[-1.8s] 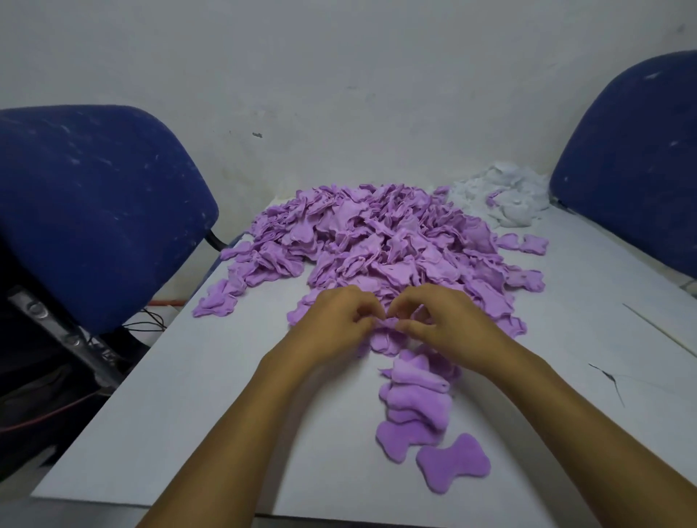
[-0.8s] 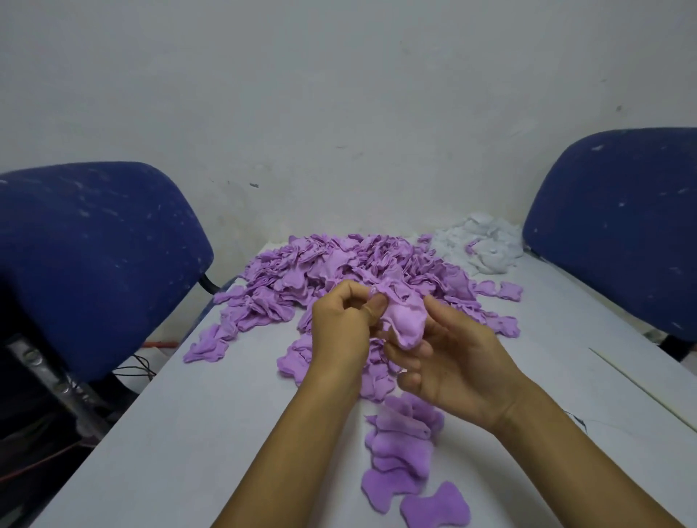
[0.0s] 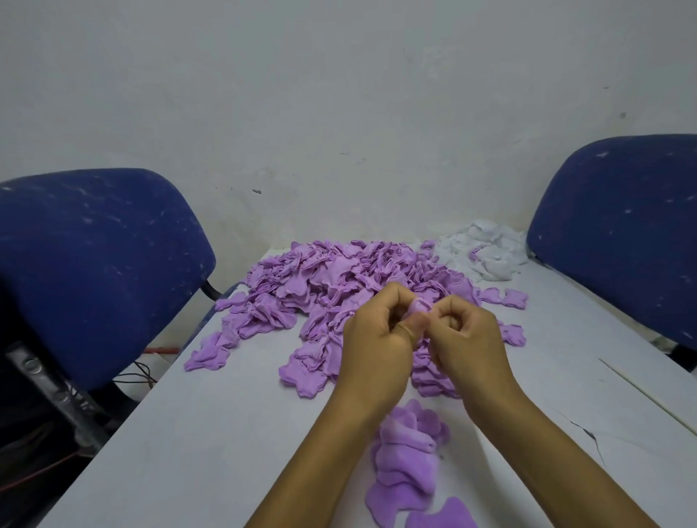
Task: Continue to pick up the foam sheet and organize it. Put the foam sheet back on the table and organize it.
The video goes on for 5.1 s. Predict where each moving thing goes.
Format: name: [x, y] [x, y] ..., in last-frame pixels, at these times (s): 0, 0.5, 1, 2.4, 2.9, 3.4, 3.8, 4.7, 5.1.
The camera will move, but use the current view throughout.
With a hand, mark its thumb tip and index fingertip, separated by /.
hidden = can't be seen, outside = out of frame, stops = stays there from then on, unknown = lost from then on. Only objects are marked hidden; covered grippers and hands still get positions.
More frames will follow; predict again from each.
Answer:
purple bone-shaped foam piece: [420, 310] [437, 327] [374, 313] [406, 316] [430, 327] [398, 311] [393, 308] [376, 323] [388, 296]
left hand: [423, 312]/[423, 322] [433, 312]/[431, 304] [357, 311]/[362, 308] [413, 319]/[402, 333] [422, 311]/[421, 302] [389, 299]/[385, 303] [386, 303]/[392, 304] [371, 303]/[367, 314] [378, 275]/[379, 291]
right hand: [423, 317]/[427, 327] [423, 318]/[442, 325] [392, 350]/[395, 290] [411, 328]/[423, 342] [424, 332]/[438, 334] [408, 316]/[405, 307] [397, 321]/[389, 314] [379, 312]/[384, 348] [385, 325]/[376, 321]

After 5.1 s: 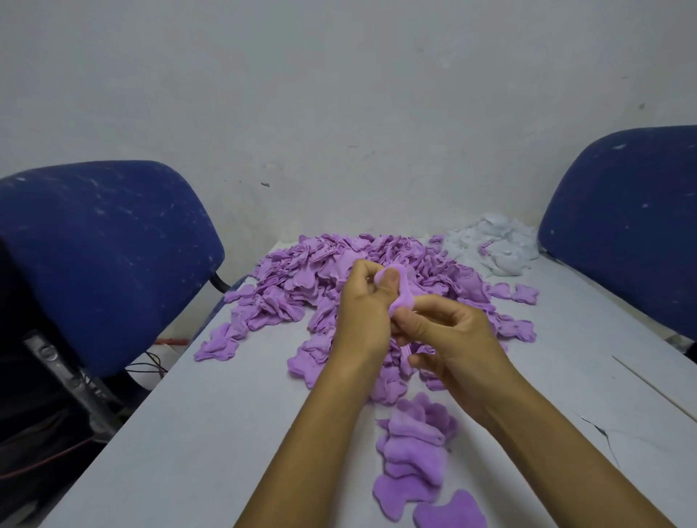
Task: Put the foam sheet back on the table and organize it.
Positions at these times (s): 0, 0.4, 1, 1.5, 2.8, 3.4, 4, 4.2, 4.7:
purple bone-shaped foam piece: [399, 288] [404, 283] [413, 302] [423, 304] [423, 390] stops
purple bone-shaped foam piece: hidden hidden hidden hidden hidden [387, 359] [404, 314] [402, 318] [392, 341]
left hand: [388, 267]/[389, 284] [393, 265]/[392, 283] [404, 293]/[405, 293] [372, 286]/[395, 297] [372, 396]/[379, 373] [382, 356]/[377, 359] [393, 309]/[395, 312] [383, 305]/[389, 299] [371, 325]/[376, 312]
right hand: [395, 317]/[386, 314] [389, 301]/[393, 327] [426, 303]/[420, 290] [439, 298]/[429, 294] [408, 360]/[401, 361] [403, 355]/[393, 357] [405, 324]/[394, 320] [406, 324]/[412, 296] [409, 352]/[397, 363]

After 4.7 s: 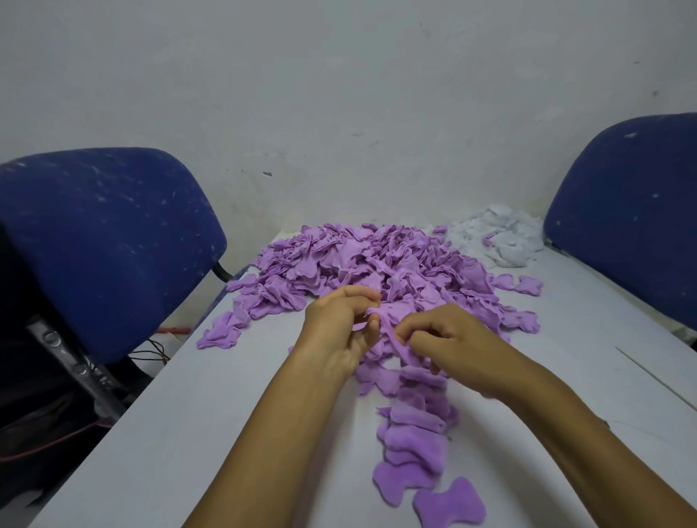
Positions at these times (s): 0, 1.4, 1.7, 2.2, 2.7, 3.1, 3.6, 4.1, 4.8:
purple bone-shaped foam piece: [394, 330] [418, 291] [426, 292] [447, 306] [418, 309] [394, 305] [420, 298] [412, 297] [431, 300]
left hand: [373, 314]/[378, 300] [419, 290]/[418, 295] [437, 299]/[429, 308] [442, 300]/[444, 286] [394, 290]/[399, 299] [395, 288]/[386, 295] [417, 282]/[425, 289] [416, 291]/[407, 300] [416, 276]/[415, 277]
right hand: [411, 341]/[399, 352] [428, 303]/[434, 308] [439, 302]/[443, 309] [430, 284]/[456, 293] [410, 331]/[404, 281] [385, 321]/[413, 351] [443, 310]/[415, 310] [410, 308]/[427, 321] [417, 285]/[449, 289]

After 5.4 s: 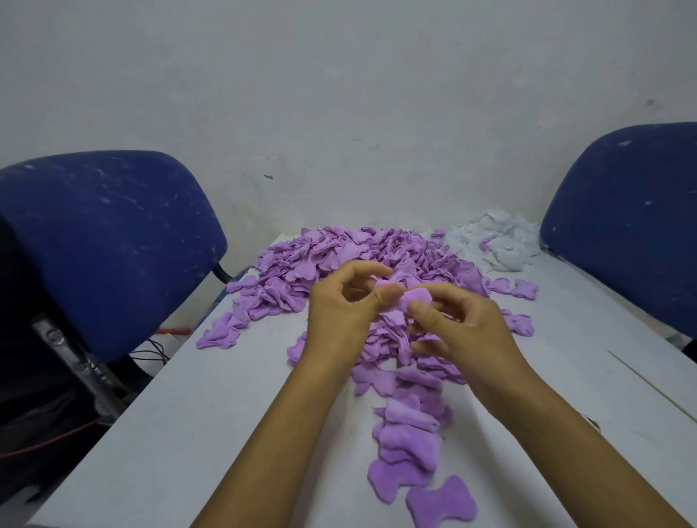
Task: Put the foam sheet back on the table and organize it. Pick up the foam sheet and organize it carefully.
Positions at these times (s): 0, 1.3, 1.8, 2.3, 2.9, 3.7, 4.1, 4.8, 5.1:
purple bone-shaped foam piece: [406, 296] [400, 309] [393, 311] [405, 291] [508, 475] stops
purple bone-shaped foam piece: hidden hidden hidden hidden hidden hidden [362, 311] [402, 297] [400, 305]
left hand: [401, 288]/[393, 273] [396, 312]/[393, 311] [393, 292]/[390, 303] [396, 285]/[392, 290] [358, 345]/[368, 335] [358, 314]/[354, 313] [356, 307]/[356, 311] [400, 300]/[394, 296] [392, 297]/[389, 305]
right hand: [410, 302]/[404, 293] [398, 324]/[395, 327] [405, 307]/[396, 334] [421, 299]/[420, 285] [408, 318]/[405, 324] [398, 327]/[383, 317] [408, 328]/[395, 318] [395, 314]/[392, 300] [392, 318]/[389, 314]

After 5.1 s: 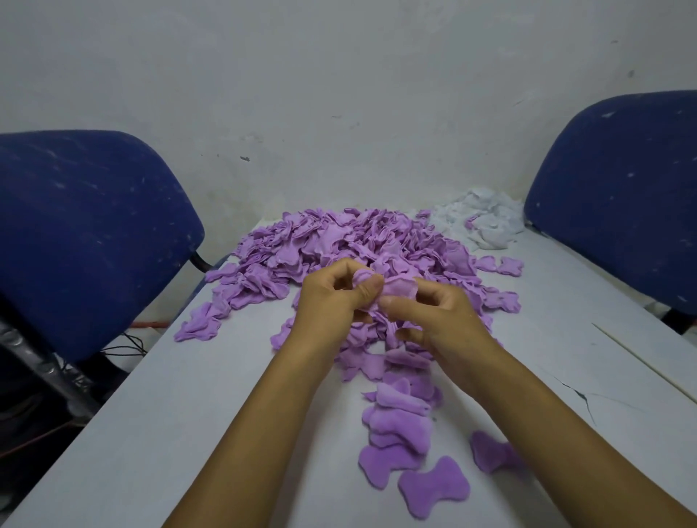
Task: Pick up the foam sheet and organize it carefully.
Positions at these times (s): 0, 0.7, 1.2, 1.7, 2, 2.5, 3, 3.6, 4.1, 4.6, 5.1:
purple bone-shaped foam piece: [387, 286] [382, 286] [404, 288] [406, 302] [403, 300] [386, 306] [388, 295] [413, 291] [385, 282] [400, 288] [410, 287]
left hand: [378, 279]/[375, 287] [378, 271]/[373, 282] [419, 293]/[402, 296] [390, 285]/[395, 290] [390, 278]/[391, 281] [370, 263]/[374, 273] [387, 277]/[386, 284] [411, 268]/[410, 260] [376, 268]/[366, 256] [399, 307]/[402, 302] [413, 295]/[417, 291]
right hand: [379, 301]/[375, 296] [383, 295]/[393, 297] [422, 290]/[423, 290] [392, 306]/[406, 296] [396, 315]/[386, 278] [390, 289]/[373, 321] [382, 299]/[395, 307] [421, 288]/[423, 293] [404, 290]/[392, 272] [403, 293]/[411, 268] [407, 290]/[412, 276]

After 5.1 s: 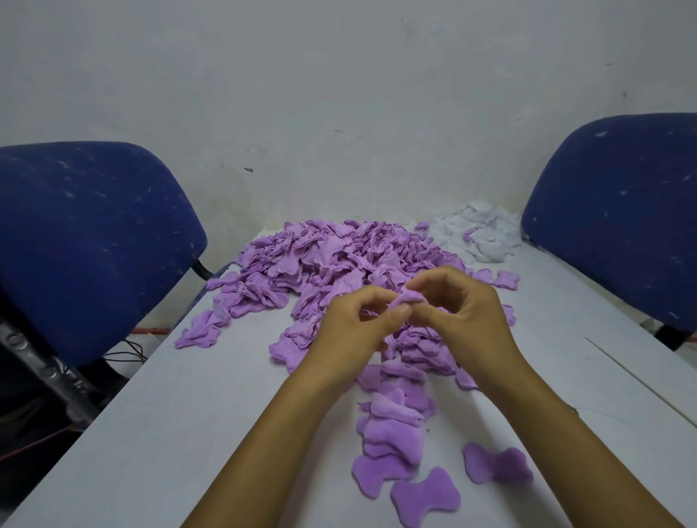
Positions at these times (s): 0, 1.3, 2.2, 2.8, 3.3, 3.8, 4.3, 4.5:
purple bone-shaped foam piece: [405, 299] [429, 294] [404, 292] [397, 298] [417, 414] stops
left hand: [408, 308]/[411, 303] [417, 291]/[438, 307] [382, 299]/[393, 277] [382, 291]/[378, 275] [374, 334]/[388, 330] [366, 369]/[370, 362] [349, 370]/[358, 369] [363, 381]/[366, 370]
right hand: [401, 302]/[406, 289] [429, 281]/[436, 272] [418, 284]/[417, 268] [419, 281]/[415, 284] [424, 337]/[417, 336] [415, 347]/[402, 347] [407, 350]/[394, 354] [403, 350]/[392, 352]

